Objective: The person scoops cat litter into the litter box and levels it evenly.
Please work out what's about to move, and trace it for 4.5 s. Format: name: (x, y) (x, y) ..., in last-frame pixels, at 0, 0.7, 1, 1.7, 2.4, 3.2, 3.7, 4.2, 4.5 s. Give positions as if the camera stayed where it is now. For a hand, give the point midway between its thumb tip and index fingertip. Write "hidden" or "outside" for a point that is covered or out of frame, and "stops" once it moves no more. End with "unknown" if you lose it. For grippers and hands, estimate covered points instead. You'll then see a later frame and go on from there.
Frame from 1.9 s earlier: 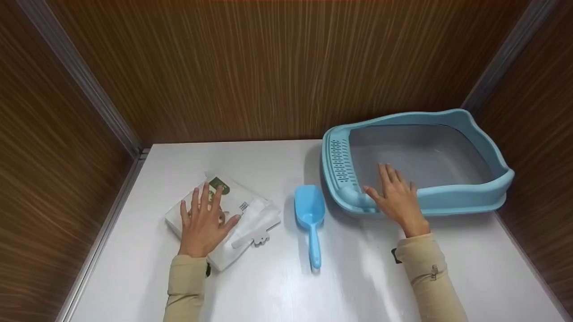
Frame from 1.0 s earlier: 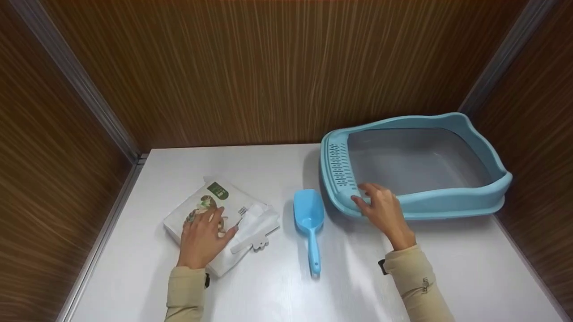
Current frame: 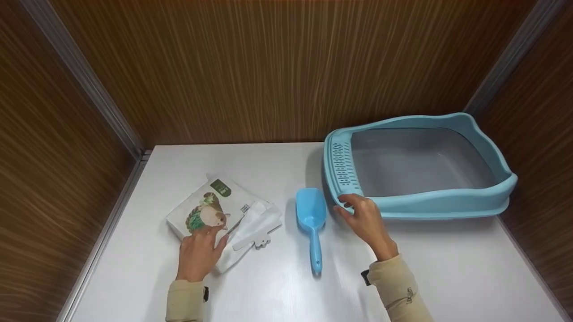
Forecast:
left hand: (229, 230) (224, 241) (227, 244) (231, 257) stops
right hand: (342, 201) (329, 209) (323, 210) (306, 217) (287, 227) (273, 235) (270, 241) stops

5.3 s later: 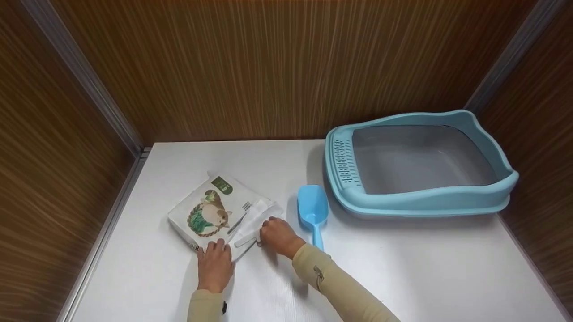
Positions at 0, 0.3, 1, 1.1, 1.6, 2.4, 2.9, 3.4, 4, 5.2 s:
metal bag clip: (260, 234) (258, 232) (258, 231) (258, 231) (257, 231) (258, 229) (260, 223) (264, 212) (265, 201) (281, 188)
right hand: (269, 233) (268, 232) (264, 228) (265, 230) (268, 228) (268, 223) (267, 219) (273, 213) (273, 201) (288, 188)

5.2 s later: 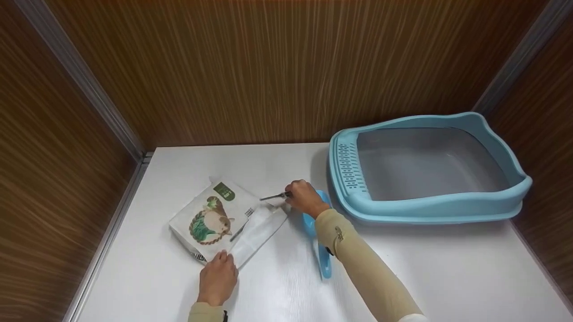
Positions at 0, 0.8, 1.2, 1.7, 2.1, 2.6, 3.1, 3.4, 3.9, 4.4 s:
blue plastic scoop: (312, 224) (311, 223) (311, 224) (312, 224) (312, 224) (321, 234) stops
right hand: (291, 194) (302, 197) (303, 198) (298, 199) (300, 199) (296, 200) (294, 200) (295, 198) (295, 197) (300, 200)

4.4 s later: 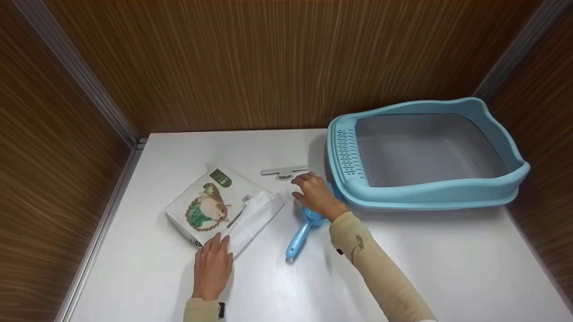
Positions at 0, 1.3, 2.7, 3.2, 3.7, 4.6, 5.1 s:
white cat litter bag: (222, 210) (225, 211) (230, 218) (230, 220) stops
blue plastic scoop: (313, 216) (313, 216) (313, 216) (313, 216) (313, 216) (329, 228) (327, 227)
left hand: (235, 243) (238, 245) (260, 263) (259, 259) (269, 267) (272, 280) (272, 276)
right hand: (297, 186) (299, 194) (305, 218) (298, 220) (298, 225) (294, 243) (286, 252)

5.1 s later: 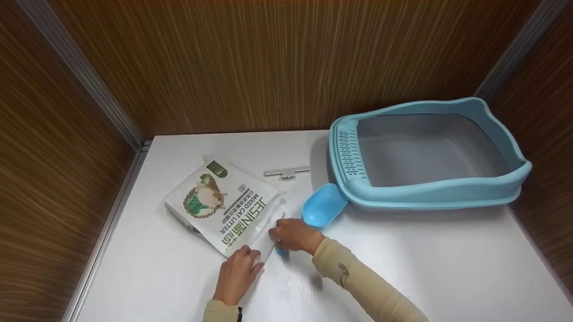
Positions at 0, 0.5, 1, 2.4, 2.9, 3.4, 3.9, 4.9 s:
left hand: (266, 259) (261, 250) (259, 246) (242, 222) (240, 218) (238, 215) (239, 215) (244, 223)
right hand: (279, 237) (274, 231) (270, 232) (276, 234) (276, 233) (278, 233) (280, 230) (291, 229)

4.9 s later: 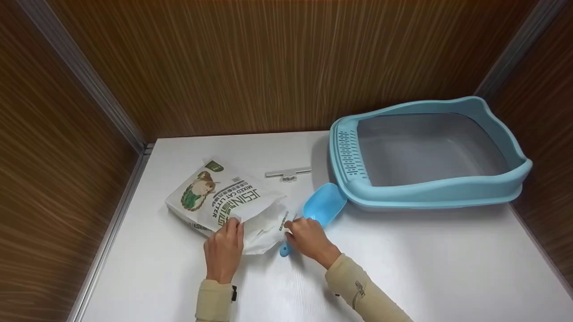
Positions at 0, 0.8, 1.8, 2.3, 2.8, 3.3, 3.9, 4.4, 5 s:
blue plastic scoop: (319, 212) (319, 212) (314, 208) (317, 205) (318, 203) (313, 199) (307, 202) (306, 210) (299, 218)
right hand: (292, 229) (294, 234) (301, 237) (311, 234) (317, 235) (317, 232) (322, 237) (327, 246) (329, 251)

